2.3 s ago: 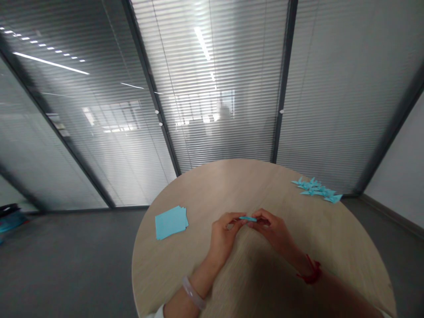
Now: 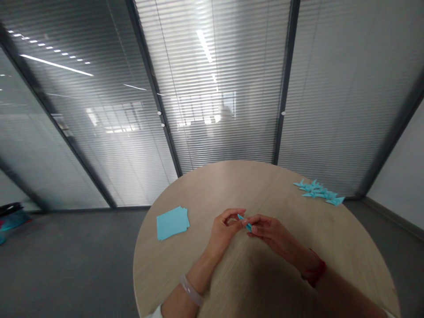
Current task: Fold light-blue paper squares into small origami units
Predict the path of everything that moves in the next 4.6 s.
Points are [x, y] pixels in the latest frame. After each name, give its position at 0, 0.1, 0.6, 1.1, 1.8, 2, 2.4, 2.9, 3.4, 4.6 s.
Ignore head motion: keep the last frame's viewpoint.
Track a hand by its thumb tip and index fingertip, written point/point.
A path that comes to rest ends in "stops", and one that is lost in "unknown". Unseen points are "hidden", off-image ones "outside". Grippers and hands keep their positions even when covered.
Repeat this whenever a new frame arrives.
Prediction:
left hand: [247, 220]/[245, 212] [247, 221]/[245, 211] [247, 223]/[244, 209] [245, 222]/[247, 222] [246, 222]/[244, 222] [246, 222]/[243, 215] [248, 225]/[245, 216] [244, 218]/[245, 213] [242, 215]/[242, 211] [245, 217]/[246, 215]
right hand: [251, 228]/[247, 224] [252, 223]/[248, 224] [254, 217]/[251, 221] [251, 224]/[250, 223] [253, 220]/[253, 222] [253, 219]/[252, 216] [253, 221]/[253, 221] [253, 218]/[254, 218] [253, 218]/[253, 219] [254, 223]/[250, 223]

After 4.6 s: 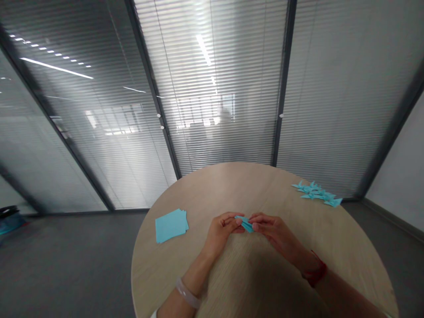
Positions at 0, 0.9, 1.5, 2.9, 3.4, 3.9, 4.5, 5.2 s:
left hand: [244, 219]/[245, 217] [248, 227]/[250, 222] [243, 221]/[247, 221] stops

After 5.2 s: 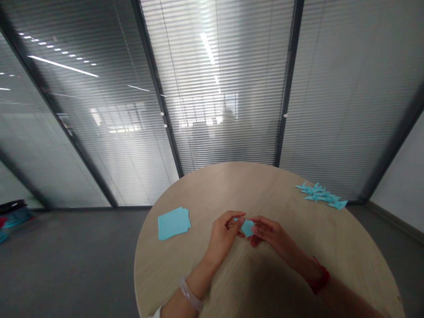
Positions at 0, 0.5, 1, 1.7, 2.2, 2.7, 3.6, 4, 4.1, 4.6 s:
left hand: [246, 218]/[246, 216] [245, 219]/[246, 218] [246, 222]/[249, 222] [244, 220]/[247, 218] [247, 222]/[247, 218] [246, 224]/[249, 220] [247, 222]/[243, 229] [245, 221]/[248, 219] [245, 220]/[249, 216] [245, 220]/[251, 213]
right hand: [252, 228]/[246, 225] [254, 225]/[245, 227] [250, 232]/[245, 235] [245, 243]/[239, 240] [247, 232]/[246, 242] [249, 228]/[253, 237] [251, 225]/[250, 223] [248, 231]/[245, 223] [250, 229]/[247, 220] [253, 225]/[250, 218]

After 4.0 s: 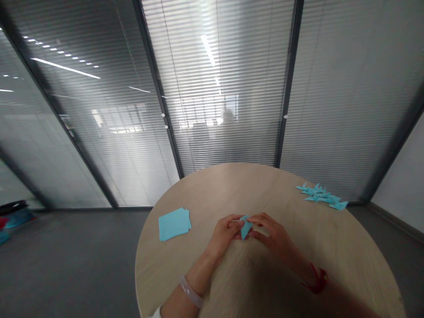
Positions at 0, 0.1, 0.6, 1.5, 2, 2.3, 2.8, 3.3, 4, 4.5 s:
light-blue folded origami paper: [245, 228] [245, 226] [247, 224] [247, 226] [246, 228] [247, 227] [247, 228] [247, 232] [252, 241] [249, 235]
left hand: [246, 221]/[249, 219] [245, 220]/[250, 217] [246, 220]/[251, 214] [248, 225]/[249, 214] [247, 222]/[248, 216] [248, 222]/[250, 222] [249, 223]/[250, 224] [249, 230]/[253, 234] [248, 240]/[255, 241] [253, 230]/[253, 229]
right hand: [249, 232]/[246, 223] [250, 230]/[247, 221] [254, 226]/[250, 219] [253, 227]/[249, 220] [253, 228]/[248, 224] [251, 229]/[247, 224] [252, 229]/[247, 227] [249, 237]/[247, 239] [251, 247]/[255, 249] [253, 235]/[250, 234]

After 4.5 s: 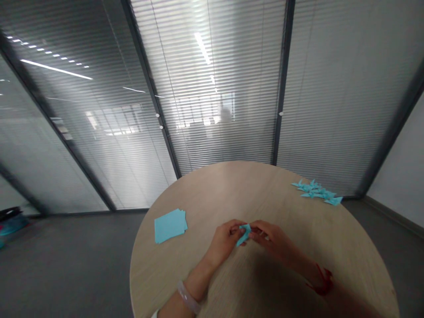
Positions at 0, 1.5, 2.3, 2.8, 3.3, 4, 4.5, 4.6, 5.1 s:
light-blue folded origami paper: [244, 234] [249, 230] [248, 225] [255, 219] [250, 224] [252, 220] [250, 221] [248, 222] [248, 224]
left hand: [248, 229]/[250, 228] [250, 227]/[247, 219] [247, 225]/[247, 220] [249, 227]/[248, 219] [258, 242]/[263, 233] [256, 235]/[258, 226] [254, 232]/[259, 228] [255, 232]/[259, 229] [252, 229]/[256, 234]
right hand: [249, 234]/[246, 233] [252, 229]/[258, 234] [253, 227]/[255, 233] [260, 222]/[262, 227] [257, 226]/[257, 230] [257, 224]/[258, 229] [255, 228]/[255, 230] [252, 229]/[253, 229] [249, 231]/[249, 229]

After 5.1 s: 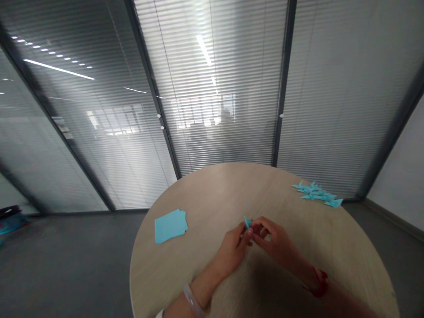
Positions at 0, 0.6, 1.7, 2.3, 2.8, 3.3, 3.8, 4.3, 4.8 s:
light-blue folded origami paper: [248, 225] [241, 225] [242, 230] [244, 234] [245, 234] [248, 241] [249, 232] [251, 235] [249, 228]
left hand: [253, 230]/[256, 235] [242, 219]/[249, 222] [244, 222]/[249, 225] [246, 223]/[252, 233] [246, 223]/[252, 236] [248, 226]/[256, 241] [250, 226]/[252, 223] [253, 230]/[257, 232] [250, 227]/[252, 225]
right hand: [249, 232]/[250, 231] [246, 240]/[241, 232] [250, 233]/[245, 236] [248, 238]/[243, 233] [250, 234]/[248, 238] [247, 238]/[247, 240] [251, 229]/[251, 231] [256, 224]/[253, 222] [252, 228]/[253, 226]

